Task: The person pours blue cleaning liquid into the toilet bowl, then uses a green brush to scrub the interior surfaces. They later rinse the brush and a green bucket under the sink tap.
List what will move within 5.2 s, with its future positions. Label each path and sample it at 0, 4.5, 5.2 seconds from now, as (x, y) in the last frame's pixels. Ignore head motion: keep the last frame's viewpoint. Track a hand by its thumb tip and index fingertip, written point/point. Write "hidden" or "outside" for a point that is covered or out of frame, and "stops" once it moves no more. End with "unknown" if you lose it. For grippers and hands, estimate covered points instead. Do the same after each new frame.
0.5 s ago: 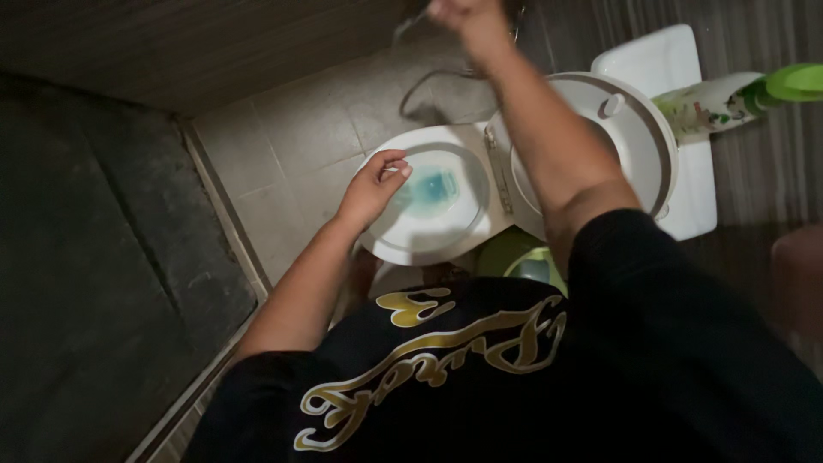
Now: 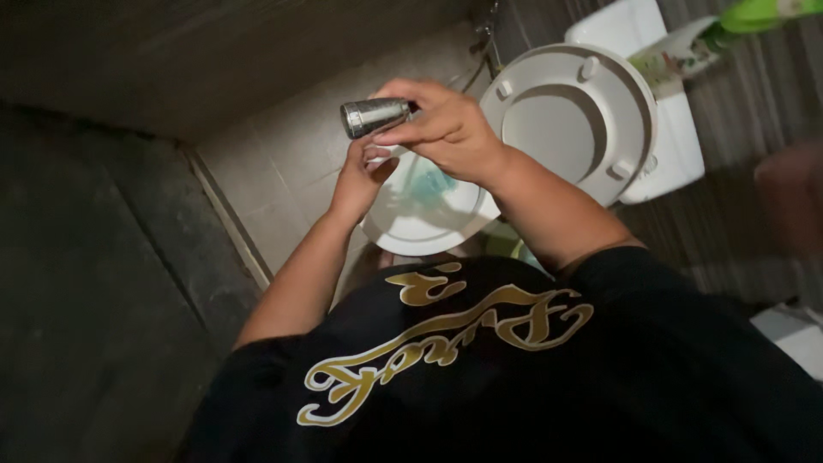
chrome bidet sprayer: (377, 116) outside hidden
left hand: (397, 162)/(378, 136) (411, 143)/(400, 119) (386, 166)/(376, 148)
right hand: (403, 145)/(386, 138) outside (516, 117)/(520, 97)

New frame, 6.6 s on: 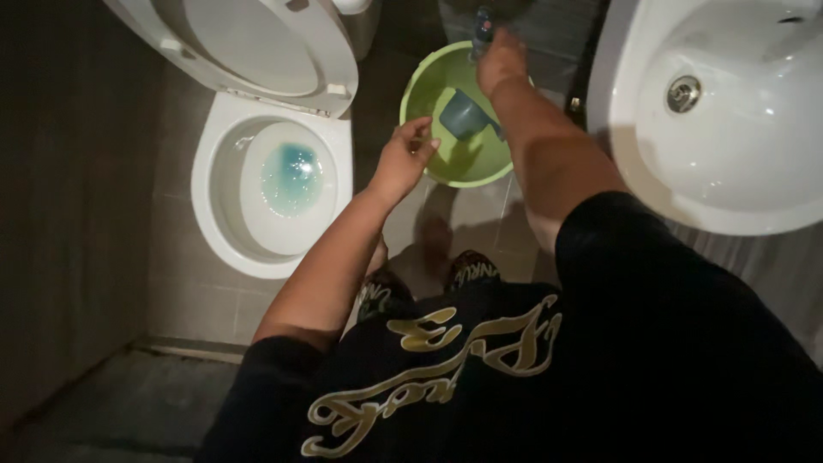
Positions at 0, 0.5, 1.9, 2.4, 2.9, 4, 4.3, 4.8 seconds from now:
left hand: (436, 142)/(428, 119) (434, 147)/(427, 127) (379, 205)/(371, 184) (375, 220)/(375, 205) (367, 226)/(370, 210) (371, 231)/(371, 209) (408, 217)/(405, 195) (438, 218)/(435, 202)
right hand: (486, 53)/(497, 35) (479, 67)/(495, 23) (506, 201)/(514, 188) (527, 268)/(534, 264) (509, 268)/(505, 255) (561, 176)/(578, 145) (590, 158)/(637, 106) (587, 160)/(638, 102)

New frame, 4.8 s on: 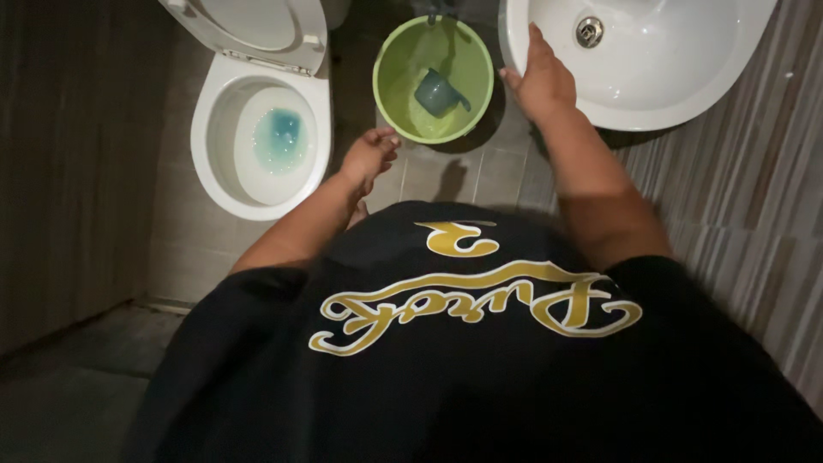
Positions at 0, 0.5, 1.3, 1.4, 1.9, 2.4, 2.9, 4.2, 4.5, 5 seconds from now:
blue-grey plastic water dipper: (437, 94) (437, 94) (437, 94) (437, 94) (437, 94) (437, 94) (437, 94) (423, 100) (437, 72) (432, 61)
left hand: (394, 141)/(394, 132) (416, 154)/(411, 146) (431, 149)/(431, 147) (440, 135)/(442, 134) (445, 125)/(445, 120) (411, 154)/(411, 150) (396, 153)/(396, 150) (401, 145)/(404, 145) (396, 140)/(399, 140) (385, 133)/(387, 130)
right hand: (505, 74)/(539, 22) (503, 74)/(536, 22) (503, 73)/(533, 22) (504, 73)/(533, 23) (496, 91)/(495, 60) (453, 157)/(458, 146) (459, 130)/(464, 125) (459, 82)/(461, 70) (452, 84)/(456, 80) (442, 86)/(447, 74)

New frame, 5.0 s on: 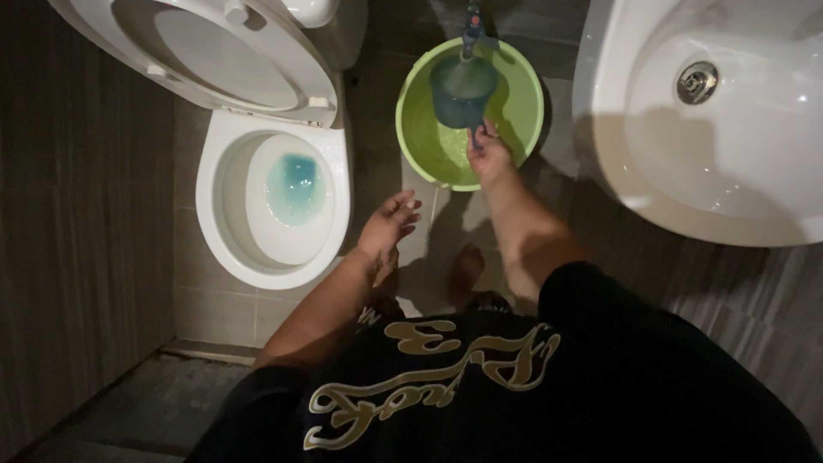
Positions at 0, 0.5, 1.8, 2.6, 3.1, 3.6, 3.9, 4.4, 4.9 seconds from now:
blue-grey plastic water dipper: (463, 91) (455, 88) (424, 155) (509, 136) (651, 6) outside outside outside outside
left hand: (410, 205)/(412, 195) (402, 209)/(404, 199) (415, 204)/(362, 178) (509, 159)/(386, 93) outside unknown
right hand: (476, 123)/(482, 108) (480, 131)/(486, 115) (515, 255)/(500, 211) (624, 206)/(615, 166) outside outside outside outside outside

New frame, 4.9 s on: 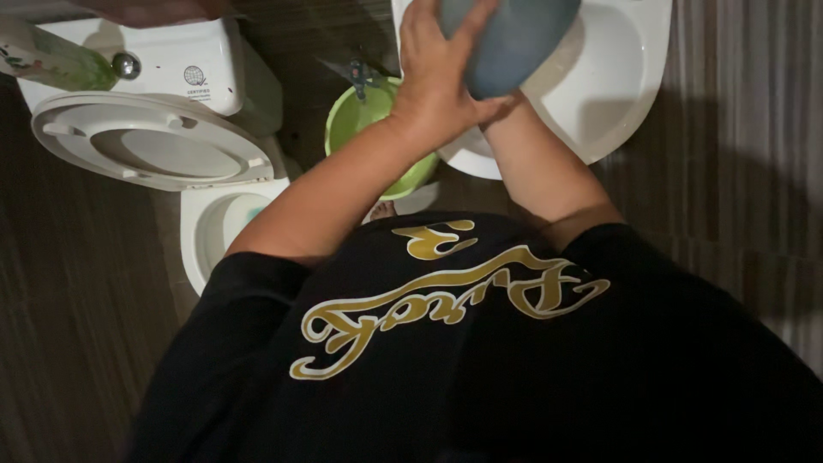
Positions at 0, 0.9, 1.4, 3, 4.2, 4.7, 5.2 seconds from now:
blue-grey plastic water dipper: (512, 39) (440, 90) (327, 89) (387, 104) stops
left hand: (503, 100)/outside (382, 59)/(316, 19) (283, 109)/(274, 93) (356, 131)/(358, 123) unknown
right hand: (469, 12)/(445, 5) (447, 126)/(453, 104) (469, 123)/(485, 98) (462, 122)/(459, 108) (460, 127)/(459, 120) (462, 129)/(460, 120) (467, 129)/(464, 122)

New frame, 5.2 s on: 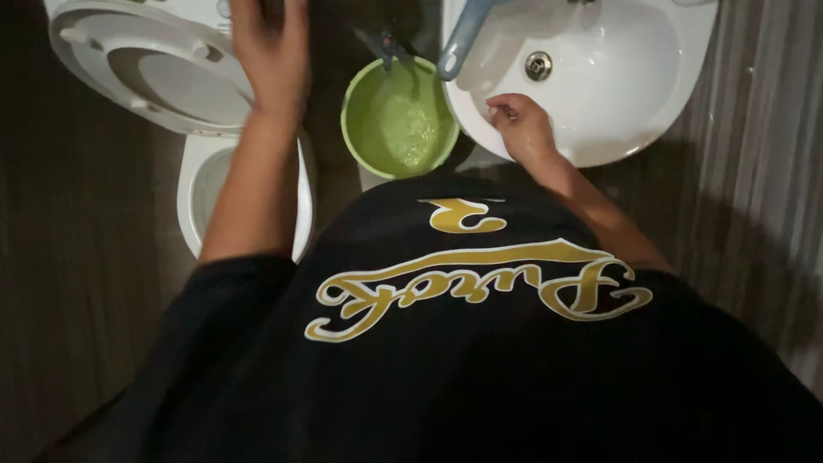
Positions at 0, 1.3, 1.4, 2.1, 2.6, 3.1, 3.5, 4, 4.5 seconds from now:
small grey scrubbing pad: hidden (534, 77) (543, 90) (511, 56) (497, 61) (587, 82) (513, 117) (489, 100) (612, 114)
left hand: outside (476, 126)/(486, 98) (474, 126)/(482, 101) (473, 137)/(475, 113) (470, 142)/(470, 117) (462, 137)/(461, 114) (472, 134)/(473, 109) (472, 125)/(473, 100) (472, 133)/(477, 109)
right hand: (493, 111)/(491, 104) (529, 93)/(533, 76) (547, 100)/(546, 87) (524, 86)/(507, 57) (498, 76)/(487, 56) (570, 108)/(576, 88) (529, 115)/(527, 104) (503, 94)/(509, 104) (606, 120)/(610, 108)

